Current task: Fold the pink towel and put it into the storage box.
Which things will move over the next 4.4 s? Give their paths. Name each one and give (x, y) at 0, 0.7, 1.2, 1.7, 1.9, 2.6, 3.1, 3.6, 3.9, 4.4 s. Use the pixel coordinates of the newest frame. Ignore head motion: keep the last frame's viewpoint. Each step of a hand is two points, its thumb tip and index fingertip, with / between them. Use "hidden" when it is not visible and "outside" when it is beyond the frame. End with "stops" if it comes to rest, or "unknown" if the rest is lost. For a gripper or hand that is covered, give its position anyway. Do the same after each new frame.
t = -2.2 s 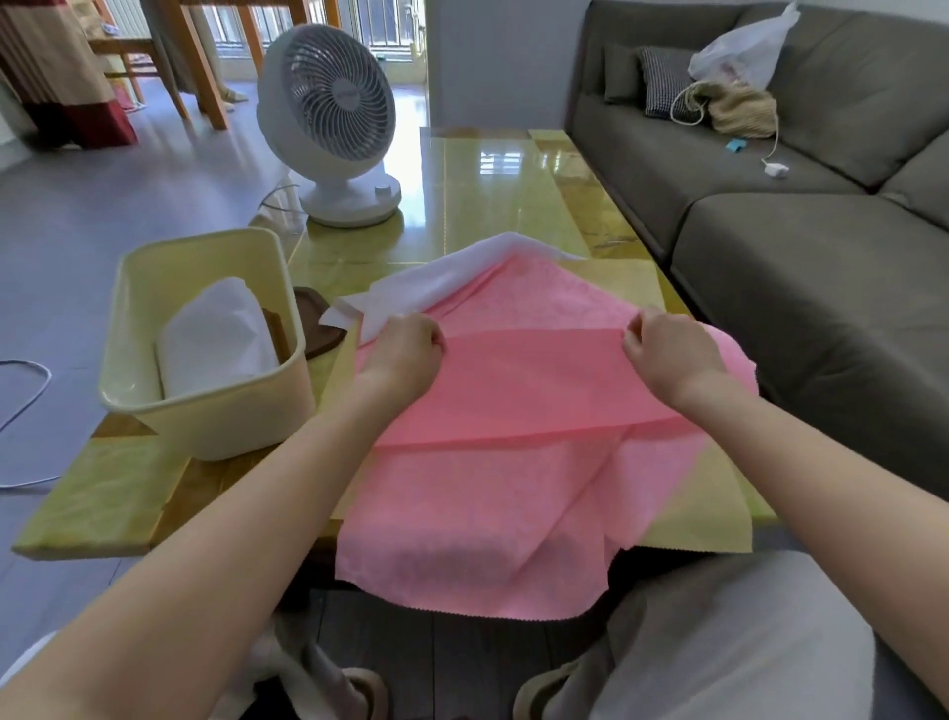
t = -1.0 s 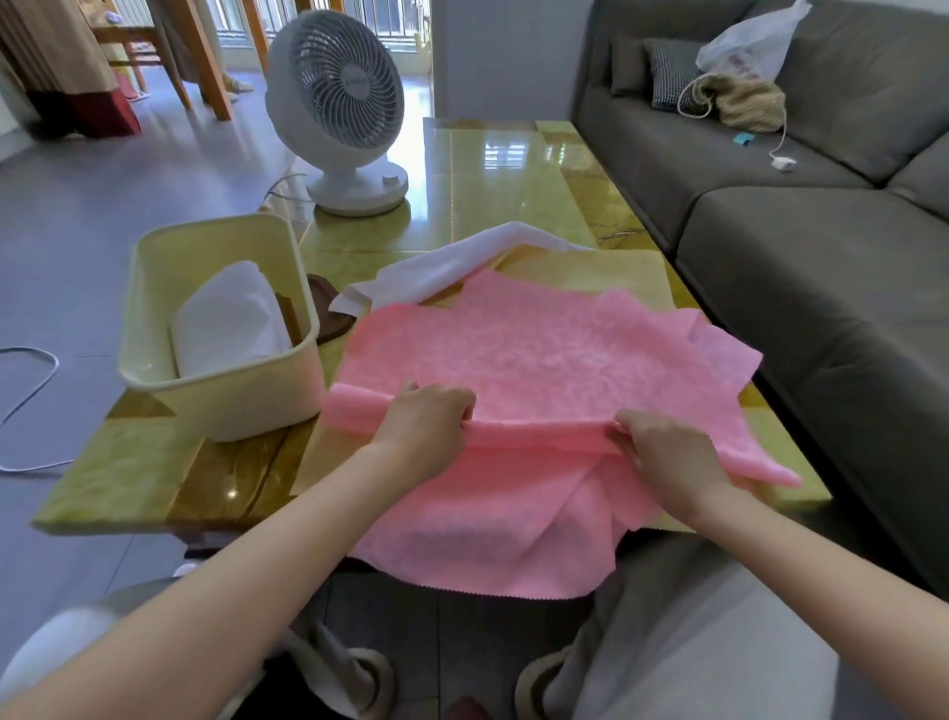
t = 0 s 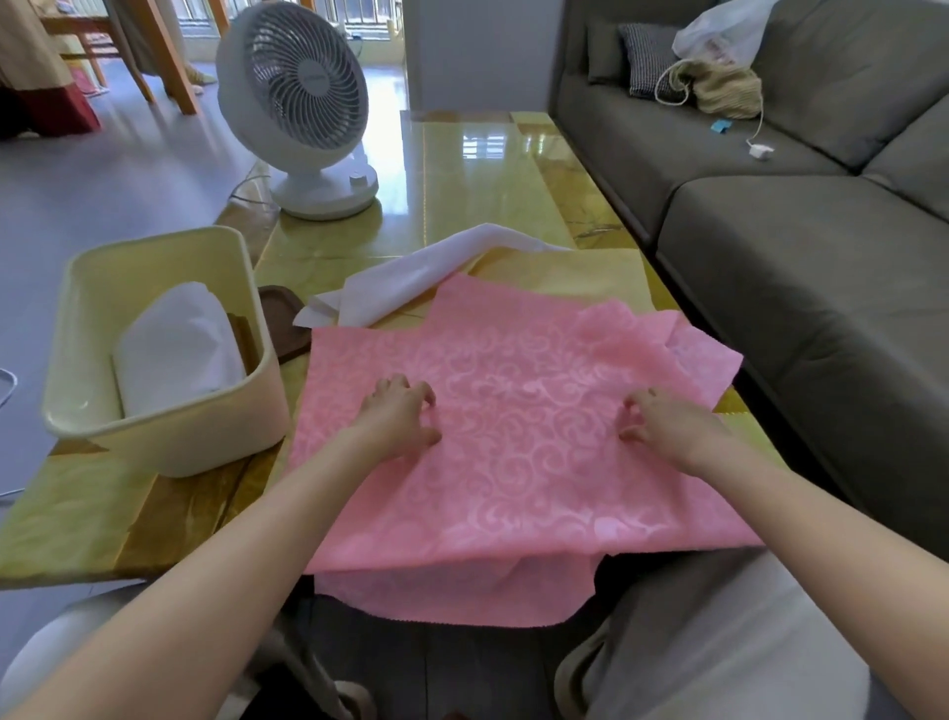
pink patterned towel: (526, 442) (503, 411) (502, 413) (504, 396) (508, 395) (511, 399) (517, 468) (511, 430) (503, 425) (501, 422)
left hand: (438, 430)/(429, 396) (390, 325)/(394, 326) (394, 323)/(397, 328) (432, 344)/(443, 329) (439, 412)/(446, 398) (415, 453)/(437, 444) (417, 487)/(416, 503) (403, 393)/(421, 390) (403, 377)/(418, 379) (407, 372)/(417, 369)
right hand: (621, 427)/(627, 404) (588, 322)/(591, 314) (590, 319)/(586, 311) (497, 378)/(491, 341) (476, 462)/(472, 422) (611, 437)/(581, 412) (625, 479)/(624, 466) (603, 377)/(610, 374) (595, 368)/(593, 368) (595, 378)/(587, 360)

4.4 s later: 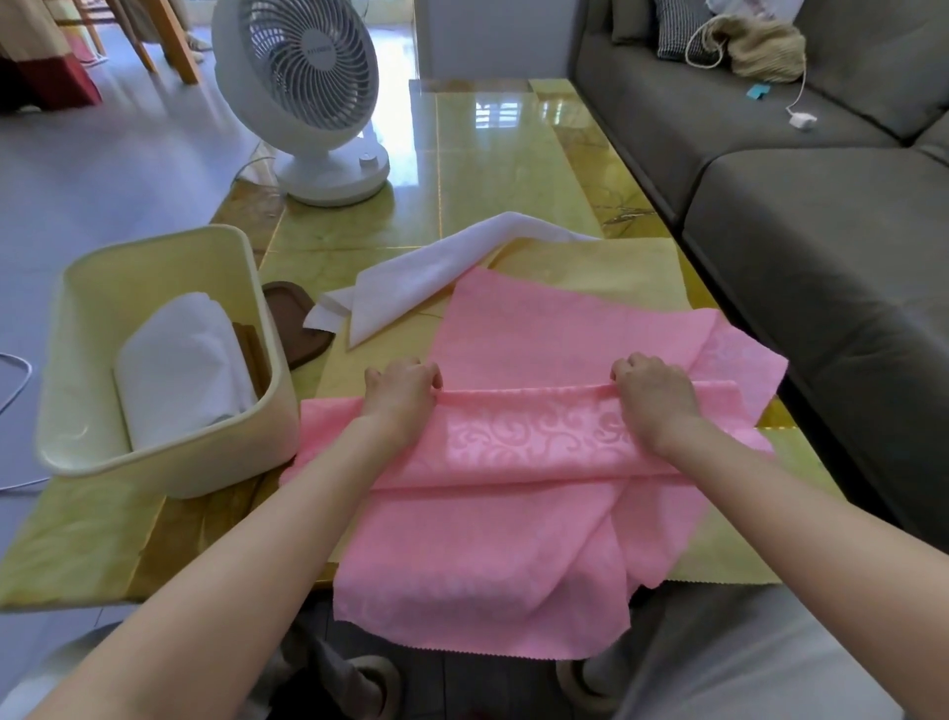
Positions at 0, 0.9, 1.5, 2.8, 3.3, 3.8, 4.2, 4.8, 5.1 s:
pink patterned towel: (526, 436) (541, 441) (543, 444) (582, 439) (590, 435) (592, 438) (535, 430) (496, 435) (481, 435)
left hand: (425, 381)/(435, 376) (346, 473)/(348, 456) (304, 479)/(289, 481) (426, 471)/(441, 422) (448, 441)/(454, 436) (438, 421)/(414, 386) (368, 399)/(389, 370) (462, 428)/(483, 397) (552, 450)/(544, 415)
right hand: (627, 388)/(617, 367) (463, 462)/(444, 427) (464, 472)/(439, 440) (515, 443)/(503, 445) (513, 414)/(523, 440) (515, 455)/(497, 402) (446, 461)/(445, 442) (587, 433)/(596, 410) (625, 434)/(650, 404)

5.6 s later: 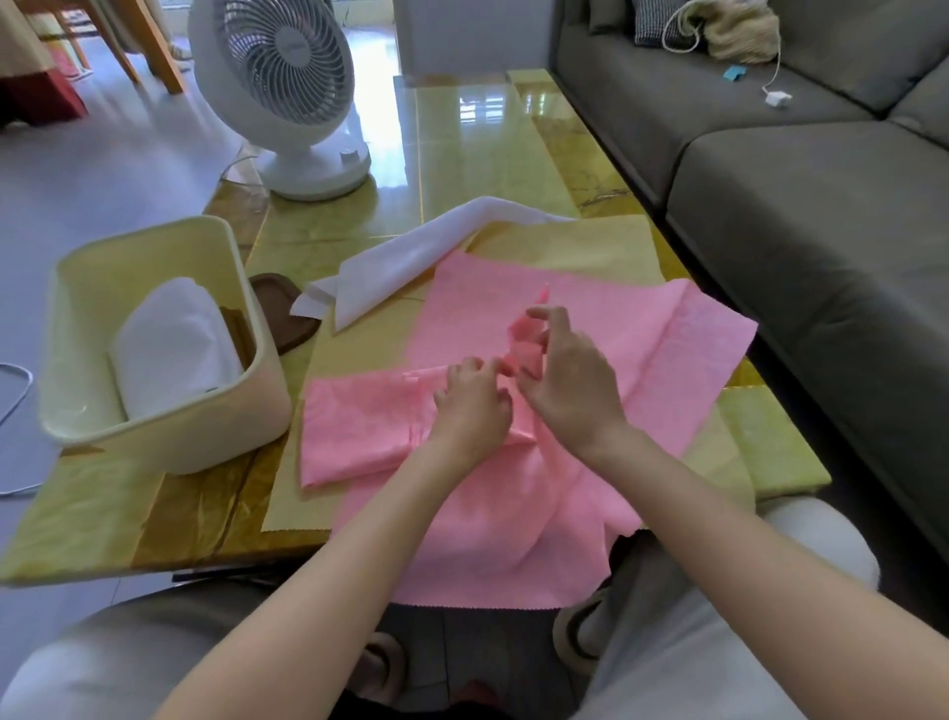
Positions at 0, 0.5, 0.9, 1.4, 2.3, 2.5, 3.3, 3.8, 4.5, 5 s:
pink patterned towel: (427, 416) (420, 410) (429, 411) (427, 411) (467, 390) (476, 388) (470, 389) (319, 231) (171, 342) (165, 342)
left hand: (497, 392)/(507, 369) (442, 376)/(431, 379) (441, 393)/(440, 370) (338, 427)/(314, 403) (451, 367)/(455, 348) (453, 408)/(468, 374) (440, 415)/(416, 378) (266, 310)/(273, 306) (48, 370)/(50, 341) (51, 376)/(59, 348)
right hand: (518, 366)/(534, 309) (513, 424)/(481, 390) (494, 432)/(485, 427) (407, 477)/(394, 436) (464, 360)/(479, 394) (493, 374)/(507, 400) (514, 380)/(527, 405) (339, 187)/(362, 196) (232, 318)/(216, 296) (229, 324)/(214, 307)

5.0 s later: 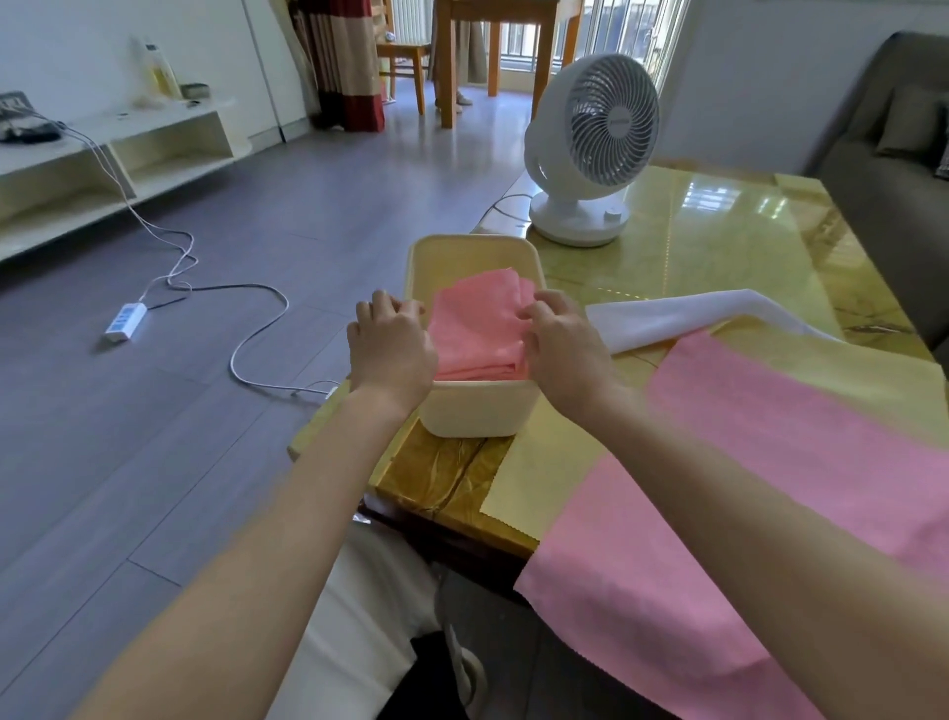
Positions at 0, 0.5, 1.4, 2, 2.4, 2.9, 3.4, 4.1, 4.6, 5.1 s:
pink patterned towel: (749, 512) (748, 513) (694, 454) (721, 422) (743, 488) (792, 505) (864, 510) (850, 472) (815, 468) (784, 508)
left hand: (409, 324)/(413, 305) (650, 504)/(658, 477) (805, 640)/(798, 548) (758, 481)/(745, 484) (763, 565)/(748, 564) (817, 576)/(818, 568) (751, 425)/(741, 423) (747, 500)/(767, 473) (705, 436)/(722, 444) (673, 538)/(668, 510)
right hand: (534, 331)/(522, 313) (755, 545)/(779, 526) (819, 581)/(804, 538) (880, 489)/(878, 491) outside (834, 616)/(841, 558) outside (852, 554)/(859, 505) (872, 556)/(828, 499) (775, 570)/(779, 546)

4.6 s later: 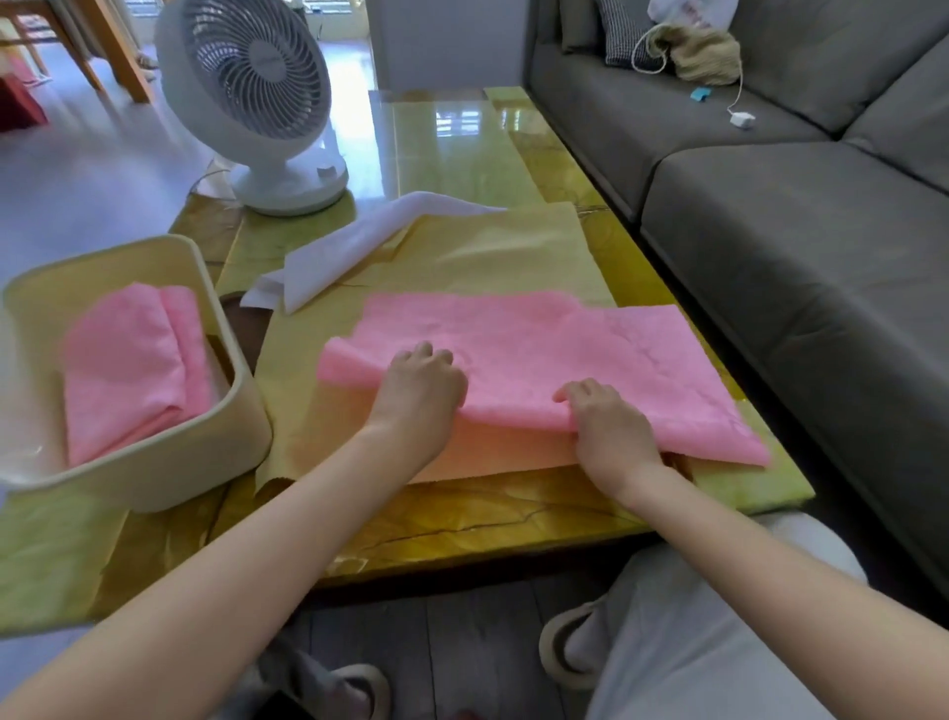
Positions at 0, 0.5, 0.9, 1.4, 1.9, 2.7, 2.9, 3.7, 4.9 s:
pink patterned towel: (534, 368) (517, 418) (519, 419) (518, 419) (527, 417) (535, 413) (536, 411) (524, 399) (557, 449)
left hand: (438, 382)/(461, 379) (434, 494)/(433, 464) (438, 371)/(440, 337) (440, 361)/(430, 358) (440, 330)/(446, 315) (467, 304)/(470, 308) (466, 305)/(471, 306) (481, 418)/(481, 409) (486, 418)/(478, 428)
right hand: (593, 422)/(557, 388) (519, 479)/(528, 449) (595, 362)/(594, 337) (578, 366)/(578, 351) (581, 359)/(593, 344) (612, 322)/(619, 328) (615, 318)/(620, 323) (517, 470)/(519, 463) (634, 418)/(649, 422)

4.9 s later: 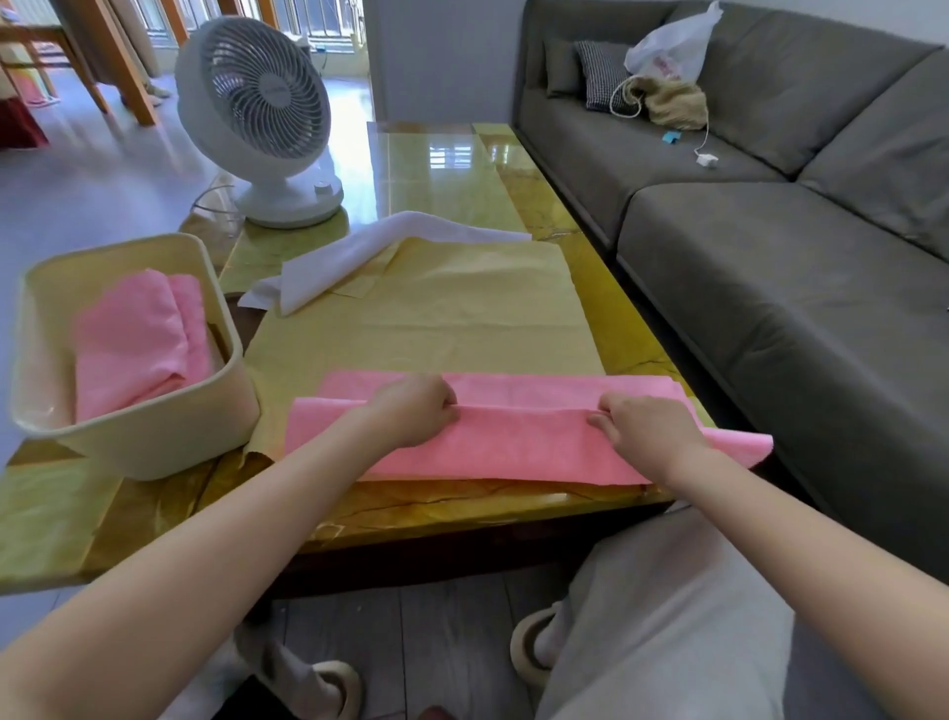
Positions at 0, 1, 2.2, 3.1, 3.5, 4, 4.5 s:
pink patterned towel: (519, 430) (507, 410) (526, 407) (561, 403) (573, 407) (571, 408) (504, 396)
left hand: (456, 403)/(449, 414) (450, 366)/(449, 361) (349, 419)/(306, 391) (487, 414)/(491, 393) (461, 397)/(469, 373) (441, 388)/(415, 368) (376, 356)/(380, 336)
right hand: (588, 405)/(603, 411) (559, 370)/(550, 356) (406, 432)/(413, 389) (488, 388)/(479, 415) (509, 409)/(499, 431) (506, 414)/(519, 442) (448, 396)/(455, 422)

